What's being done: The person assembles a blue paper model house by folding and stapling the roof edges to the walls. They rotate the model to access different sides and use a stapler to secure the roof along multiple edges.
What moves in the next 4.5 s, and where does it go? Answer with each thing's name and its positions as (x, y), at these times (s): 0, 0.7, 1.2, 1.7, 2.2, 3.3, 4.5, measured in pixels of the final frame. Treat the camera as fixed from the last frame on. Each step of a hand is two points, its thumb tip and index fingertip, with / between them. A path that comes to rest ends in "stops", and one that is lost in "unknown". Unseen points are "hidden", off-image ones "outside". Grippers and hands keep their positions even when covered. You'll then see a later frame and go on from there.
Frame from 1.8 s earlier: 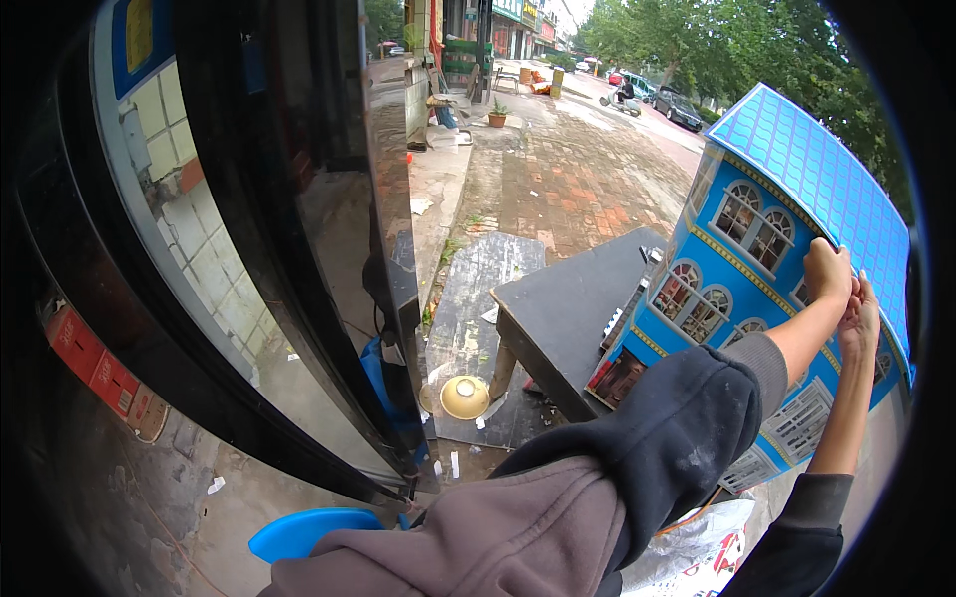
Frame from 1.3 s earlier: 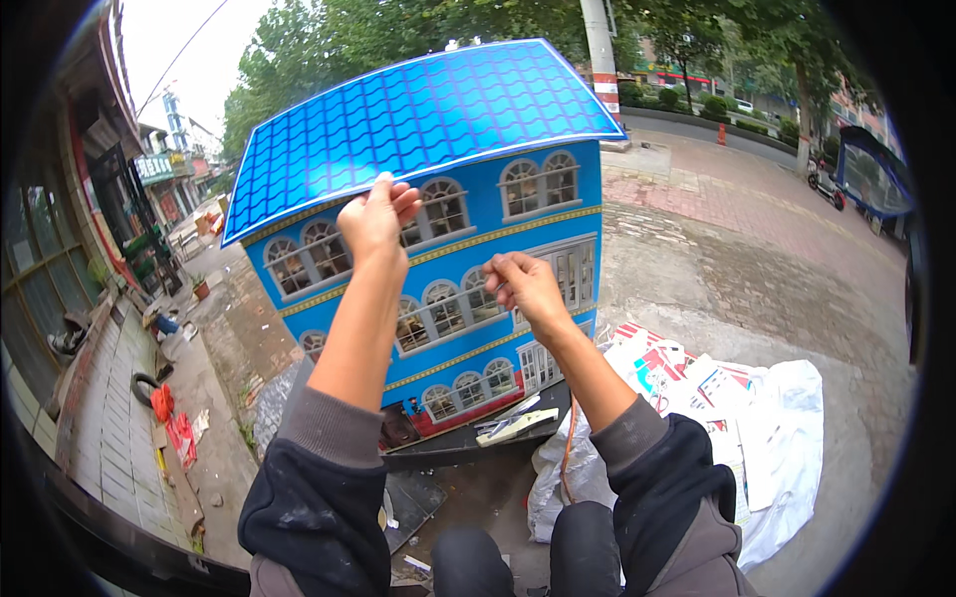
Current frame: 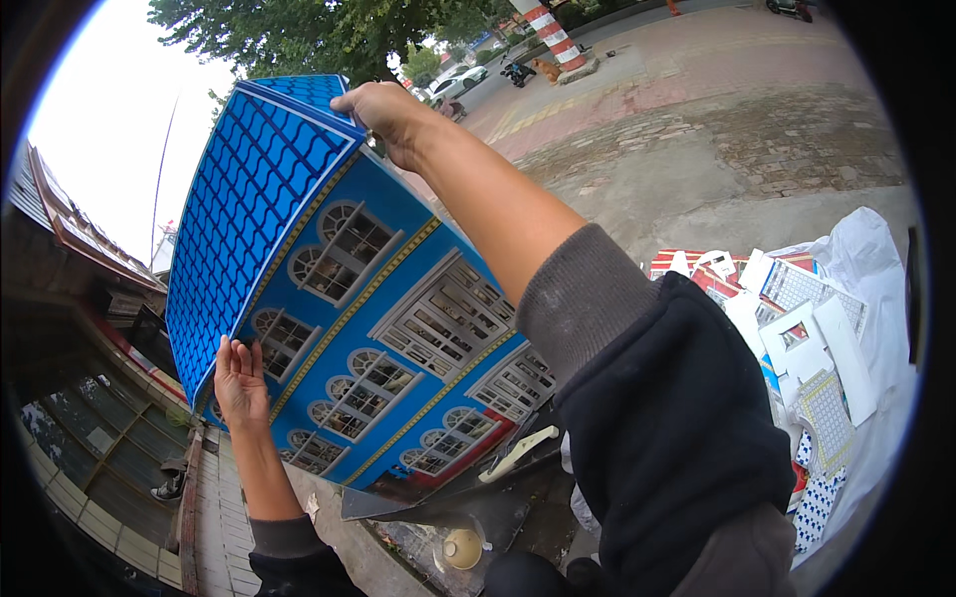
blue tiled paper roof: (251, 209) (239, 222) (243, 226) (231, 225) (232, 211) (236, 235) (232, 257)
left hand: (220, 341)/(225, 343) (218, 358)/(224, 364) (220, 356)/(224, 357) (216, 354)/(219, 360) (218, 353)/(221, 359) (223, 347)/(228, 356) (249, 309)/(267, 314)
right hand: (332, 98)/(326, 114) (316, 124)/(319, 138) (356, 126)/(353, 132) (389, 173)/(387, 150) (311, 113)/(326, 99) (353, 112)/(338, 127) (403, 88)/(401, 81)

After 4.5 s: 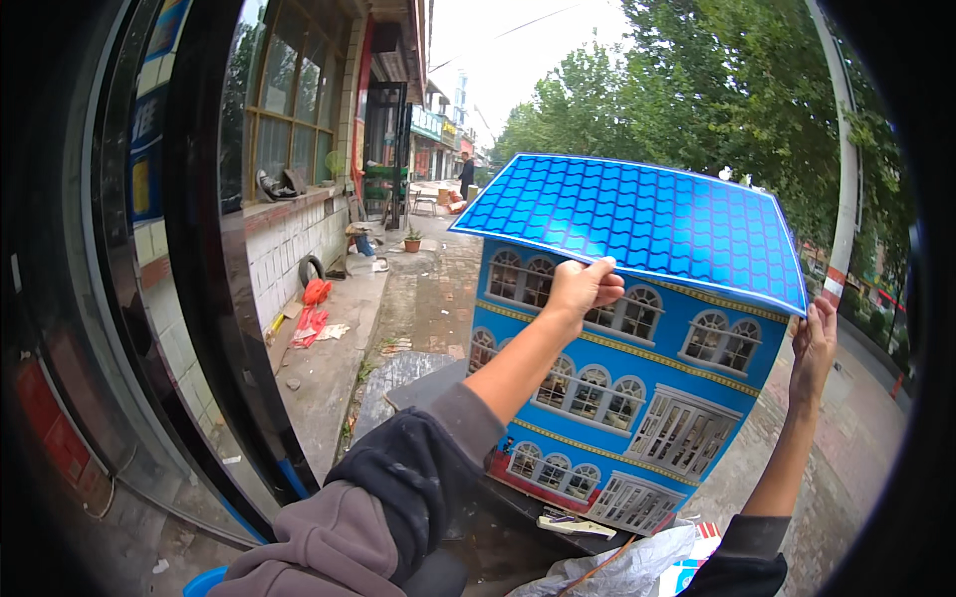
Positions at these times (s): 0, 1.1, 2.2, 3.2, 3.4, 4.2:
blue tiled paper roof: (642, 216) (618, 225) (626, 219) (624, 223) (624, 225) (653, 230)
cream plier stapler: (575, 524) (573, 531) (633, 437) (624, 392) (568, 517) (584, 515)
left hand: (612, 257)/(612, 275) (620, 265)/(625, 281) (643, 261)/(648, 266) (628, 262)/(623, 273) (624, 261)/(619, 270) (603, 262)/(598, 274)
right hand: (813, 305)/(814, 297) (592, 539)/(596, 526) (632, 468)/(629, 474) (616, 437)/(633, 427) (567, 540)/(592, 523) (803, 353)/(787, 363)

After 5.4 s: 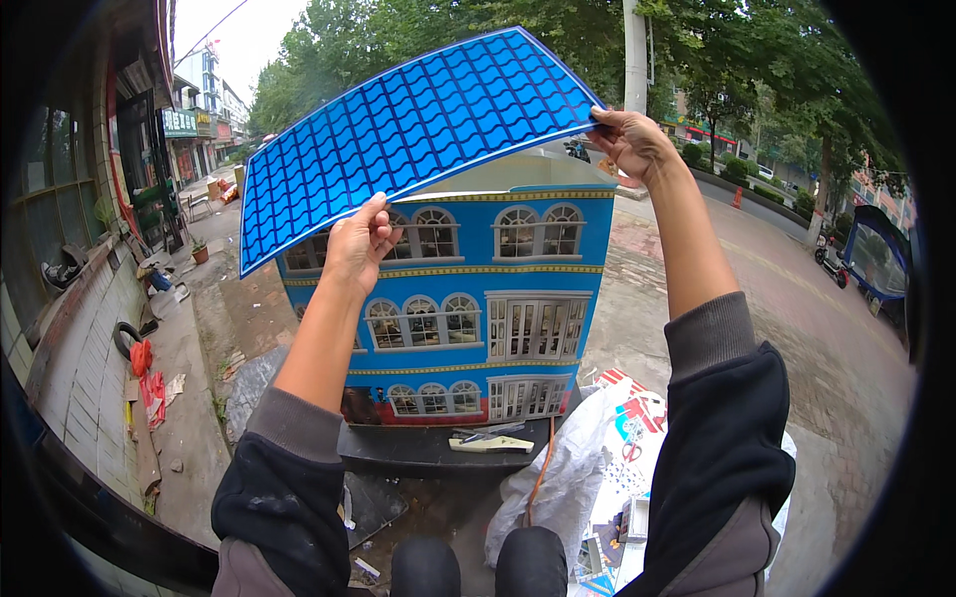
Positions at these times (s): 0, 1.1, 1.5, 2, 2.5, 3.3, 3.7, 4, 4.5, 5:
blue tiled paper roof: (411, 131) (415, 130) (431, 124) (420, 136) (416, 142) (437, 109) (430, 118) (437, 139) (421, 139) (417, 141)
right hand: (592, 106)/(589, 108) (631, 145)/(619, 129) (624, 165)/(627, 172) (615, 170)/(630, 166) (519, 204)/(532, 194) (659, 145)/(645, 122) (652, 178)/(650, 162) (648, 184)/(656, 184) (644, 172)/(655, 177) (518, 209)/(514, 197)

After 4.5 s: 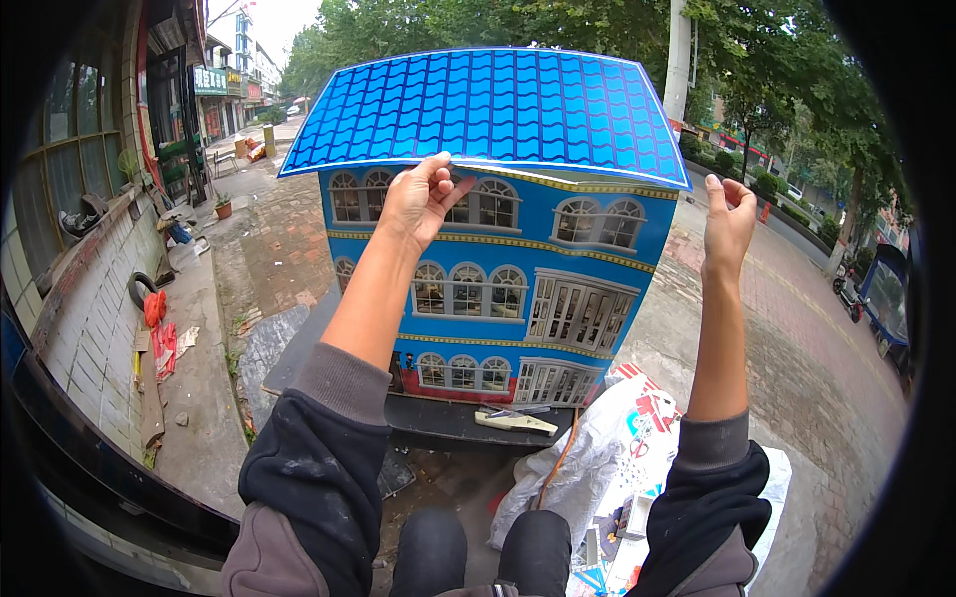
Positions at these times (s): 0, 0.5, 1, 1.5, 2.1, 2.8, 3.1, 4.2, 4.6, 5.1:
blue tiled paper roof: (490, 107) (488, 108) (473, 109) (454, 112) (446, 113) (499, 87) (497, 79) (489, 95) (493, 102) (489, 105)
left hand: (444, 155)/(439, 163) (447, 154)/(441, 162) (451, 152)/(448, 151) (453, 155)/(449, 158) (455, 152)/(453, 162) (461, 130)/(457, 149) (461, 100)/(450, 132) (463, 131)/(463, 156) (456, 138)/(462, 159) (457, 146)/(466, 165)
right hand: (702, 173)/(709, 180) (582, 190)/(581, 177) (570, 174)/(579, 158) (567, 163)/(586, 158) (604, 103)/(606, 116) (657, 137)/(656, 144) (659, 139)/(656, 142) (645, 148)/(630, 162) (638, 175)/(630, 180) (514, 149)/(492, 177)

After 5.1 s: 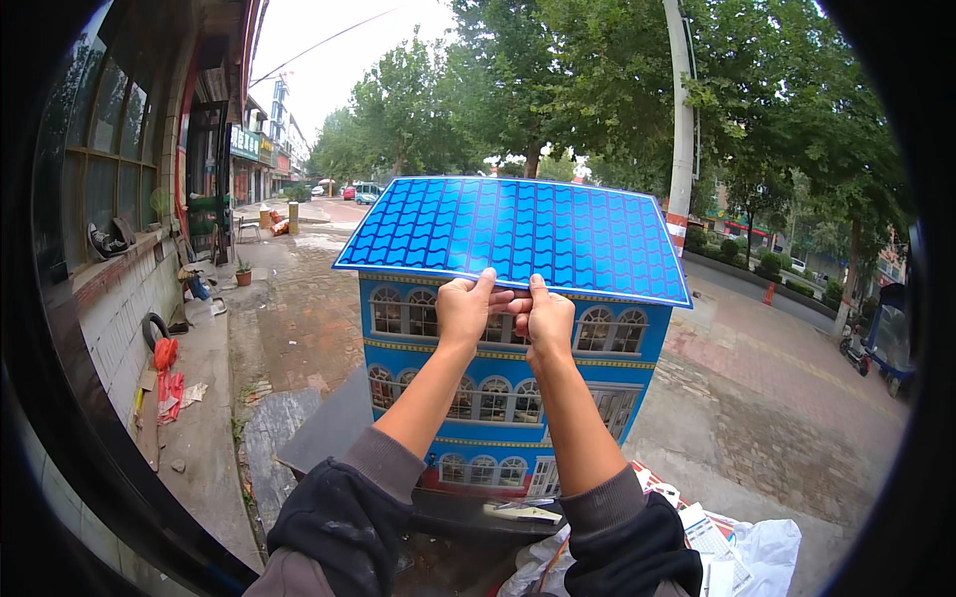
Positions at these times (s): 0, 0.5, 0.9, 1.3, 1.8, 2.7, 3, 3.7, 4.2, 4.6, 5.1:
blue tiled paper roof: (520, 233) (509, 226) (508, 230) (513, 233) (518, 236) (526, 237) (545, 240) (529, 211) (522, 236) (547, 218) (542, 212)
left hand: (491, 268)/(497, 286) (495, 262)/(504, 281) (497, 264)/(501, 281) (495, 268)/(499, 284) (508, 279)/(507, 293) (505, 278)/(505, 285) (493, 275)/(491, 280) (446, 254)/(449, 254) (515, 273)/(518, 281) (573, 259)/(574, 267) (573, 257)/(574, 266)
right hand: (539, 274)/(519, 298) (543, 267)/(531, 297) (541, 275)/(532, 306) (533, 276)/(523, 293) (532, 280)/(518, 299) (617, 283)/(604, 299) (607, 285)/(593, 299) (593, 383)/(572, 394) (575, 433)/(563, 446) (584, 467)/(578, 467) (553, 521)/(558, 506)

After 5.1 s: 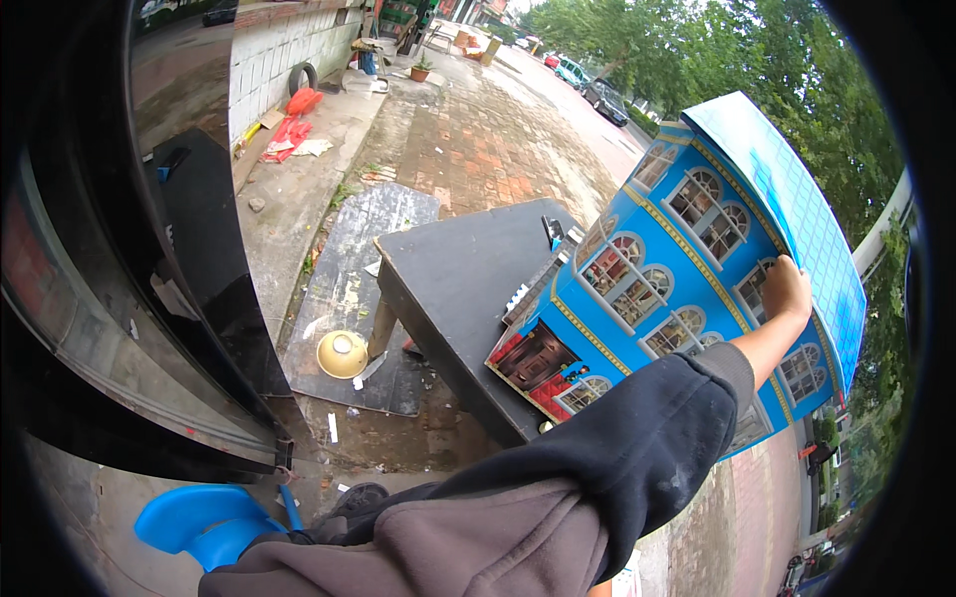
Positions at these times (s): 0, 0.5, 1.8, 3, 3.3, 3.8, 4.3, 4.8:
cream plier stapler: (559, 444) (558, 444) (773, 340) (772, 332) stops
left hand: (796, 268)/(790, 276) (783, 261)/(778, 265) (776, 264)/(767, 271) (744, 207)/(738, 222) (743, 208)/(734, 222) (757, 206)/(735, 200) (736, 198)/(721, 204) (735, 203)/(729, 207)
right hand: (580, 476)/(594, 465) (547, 478)/(579, 448) (745, 350)/(733, 366) (745, 342)/(737, 358) stops

